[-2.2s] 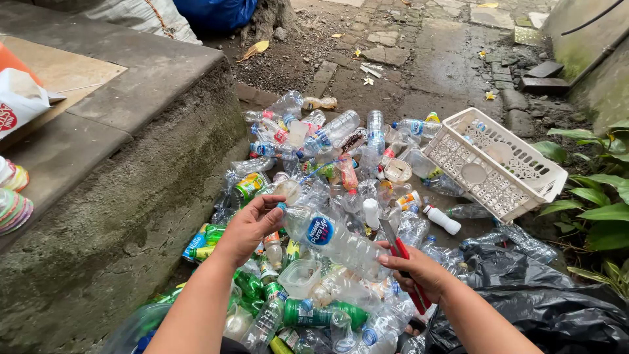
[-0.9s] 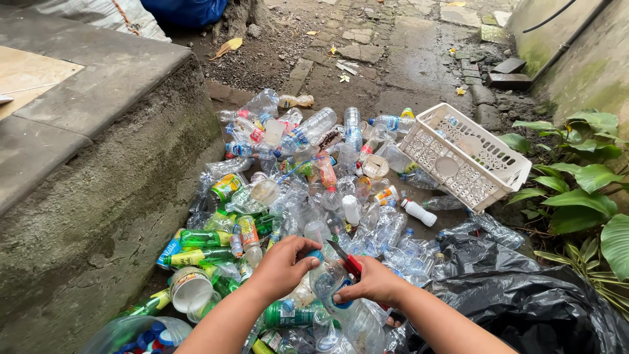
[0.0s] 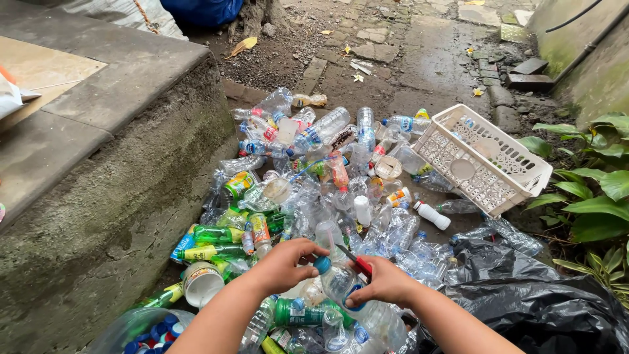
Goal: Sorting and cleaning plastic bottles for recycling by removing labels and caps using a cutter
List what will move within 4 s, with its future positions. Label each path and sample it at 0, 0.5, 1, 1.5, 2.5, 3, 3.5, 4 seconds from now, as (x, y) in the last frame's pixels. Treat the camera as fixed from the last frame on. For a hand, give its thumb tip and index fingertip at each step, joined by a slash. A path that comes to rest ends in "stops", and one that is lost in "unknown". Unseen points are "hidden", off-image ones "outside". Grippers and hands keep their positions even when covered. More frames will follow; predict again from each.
clear Pure Life water bottle: (351, 298) (355, 297) (343, 282) (347, 274) (335, 280) (328, 258) (329, 247) (328, 243)
blue bottle cap: (322, 264) (323, 264) (320, 255) (276, 221) hidden hidden hidden hidden
blue Pure Life label: (349, 293) (350, 292) (349, 285) (346, 264) (344, 271) (336, 243) (334, 233) (335, 230)
red utility cutter: (362, 265) (362, 265) (358, 263) (366, 248) (370, 263) (373, 259) (361, 270) (362, 271)
left hand: (312, 274)/(326, 256) (317, 272)/(323, 258) (322, 261)/(311, 259) (277, 231)/(274, 230) (325, 301)/(298, 253) (330, 257)/(316, 228) (332, 249)/(311, 221) (335, 247)/(308, 218)
right hand: (352, 303)/(348, 274) (352, 303)/(347, 275) (347, 297)/(348, 261) (347, 279)/(350, 245) (352, 269)/(347, 258) (378, 233)/(362, 225) (362, 246)/(345, 231) (362, 245)/(344, 230)

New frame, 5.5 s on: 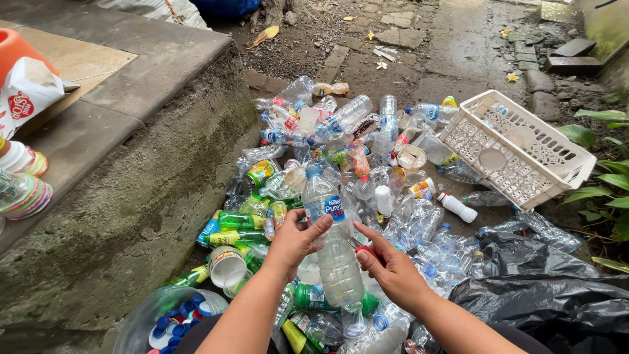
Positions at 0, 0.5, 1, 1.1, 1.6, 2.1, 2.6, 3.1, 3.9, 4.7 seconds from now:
clear Pure Life water bottle: (332, 239) (337, 245) (344, 244) (345, 241) (360, 241) (392, 197) (346, 231) (356, 256) (339, 228) (345, 227)
blue Pure Life label: (331, 208) (338, 214) (341, 216) (342, 215) (338, 202) (367, 210) (358, 213) (361, 216) (484, 208) outside
red utility cutter: (364, 253) (372, 250) (384, 258) (393, 258) (393, 265) (392, 260) (394, 268) (401, 268) (546, 270) outside
left hand: (326, 221)/(312, 213) (331, 225)/(315, 217) (338, 231)/(325, 215) (335, 230)/(328, 213) (340, 236)/(333, 217) (323, 235)/(306, 225) (355, 247)/(324, 225) (361, 262)/(351, 242) (347, 241)/(326, 220) (353, 245)/(337, 231)
right hand: (358, 257)/(355, 226) (362, 253)/(359, 223) (379, 235)/(367, 213) (388, 228)/(378, 208) (383, 231)/(372, 232) (384, 228)/(373, 214) (385, 233)/(370, 220) (391, 238)/(372, 225) (564, 238)/(544, 210) outside

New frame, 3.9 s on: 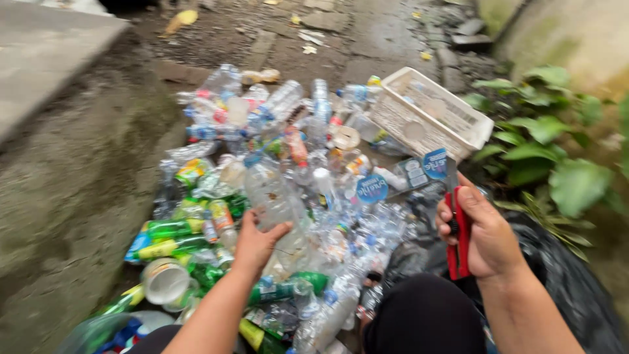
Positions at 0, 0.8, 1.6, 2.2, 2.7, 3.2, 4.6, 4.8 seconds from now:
clear Pure Life water bottle: (278, 216) (284, 214) (148, 240) outside hidden hidden hidden hidden
blue Pure Life label: (403, 175) outside hidden hidden hidden hidden hidden hidden
red utility cutter: (456, 221) outside (418, 302) (341, 265) (348, 273) (354, 272) (372, 216) (369, 218)
left hand: (287, 227)/(265, 211) (293, 230)/(277, 219) (172, 274)/(147, 233) outside unknown
right hand: (465, 191)/(450, 169) outside/(531, 350) (418, 266)/(388, 244) (327, 244)/(317, 247) (335, 248)/(324, 254) (342, 246)/(327, 245) (364, 190)/(354, 190) (361, 191)/(350, 192)

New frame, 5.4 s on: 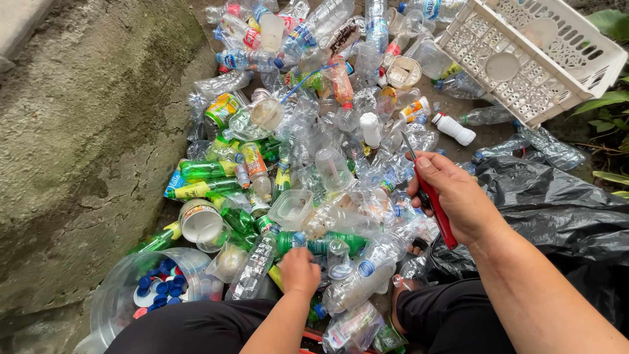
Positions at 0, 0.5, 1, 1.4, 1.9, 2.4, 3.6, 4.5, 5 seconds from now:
red utility cutter: (431, 197) (434, 195) (423, 209) (388, 209) (388, 211) (400, 197) (382, 223) (360, 232) (361, 227)
clear plastic water cup: (339, 259) (340, 270) (337, 213) (341, 219) (346, 219) (347, 207) (315, 191) (313, 195) (321, 192)
left hand: (314, 266)/(308, 259) (337, 262)/(338, 257) (326, 230)/(310, 211) (338, 228)/(330, 216) (340, 230)/(337, 202) (336, 213)/(334, 184) (337, 219)/(315, 155) (317, 211)/(320, 168) (324, 215)/(327, 169)
right hand: (425, 159)/(408, 157) (428, 160)/(413, 157) (406, 167)/(396, 164) (363, 228)/(363, 199) (367, 241)/(364, 200) (371, 214)/(383, 206) (374, 205)/(354, 184) (359, 227)/(340, 206) (356, 226)/(342, 200)

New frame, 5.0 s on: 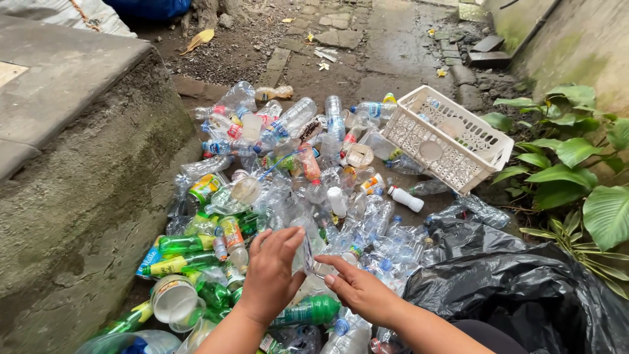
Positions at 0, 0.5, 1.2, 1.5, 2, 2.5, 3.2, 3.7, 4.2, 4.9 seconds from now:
red utility cutter: (334, 281) (337, 273) (340, 270) (345, 268) (340, 273) stops
clear plastic water cup: (301, 251) (298, 258) (300, 260) (290, 253) (297, 260) (295, 261) (291, 260) (292, 263) (291, 260) (295, 265)
printed cup seal film: (309, 251) (305, 255) (306, 255) (296, 248) (303, 255) (302, 256) (298, 254) (297, 256) (295, 255) (301, 261)
left hand: (304, 273)/(304, 233) (307, 272)/(297, 233) (313, 283)/(297, 235) (306, 274)/(287, 230) (308, 287)/(296, 236) (309, 290)/(296, 238) (305, 289)/(295, 238) (301, 288)/(295, 244) (298, 287)/(292, 240) (304, 293)/(299, 247)

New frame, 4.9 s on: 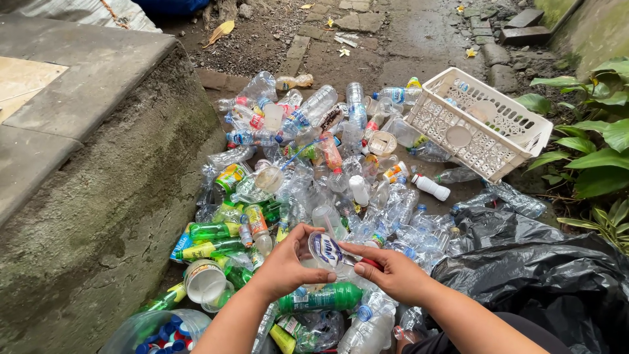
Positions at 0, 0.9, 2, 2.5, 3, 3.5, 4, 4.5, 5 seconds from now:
red utility cutter: (366, 264) (360, 263) (366, 259) (366, 268) (367, 262) (377, 278) (385, 282) (375, 270) (405, 250)
clear plastic water cup: (319, 253) (318, 247) (324, 256) (315, 274) (324, 250) (315, 245) (314, 244) (318, 235) (317, 255)
printed cup seal film: (325, 249) (324, 241) (330, 252) (329, 259) (331, 245) (340, 237) (337, 229) (348, 230) hidden
left hand: (328, 280)/(322, 235) (336, 266)/(324, 228) (336, 279)/(331, 240) (319, 270)/(324, 254) (355, 271)/(314, 225) (332, 259)/(319, 235) (334, 258)/(309, 225) (332, 252)/(324, 251) (317, 252)/(314, 249)
right hand: (358, 269)/(343, 249) (356, 267)/(338, 250) (356, 266)/(342, 242) (353, 274)/(336, 255) (354, 259)/(340, 245) (361, 254)/(349, 247) (359, 248)/(346, 235) (362, 247)/(351, 241) (396, 225)/(391, 215)

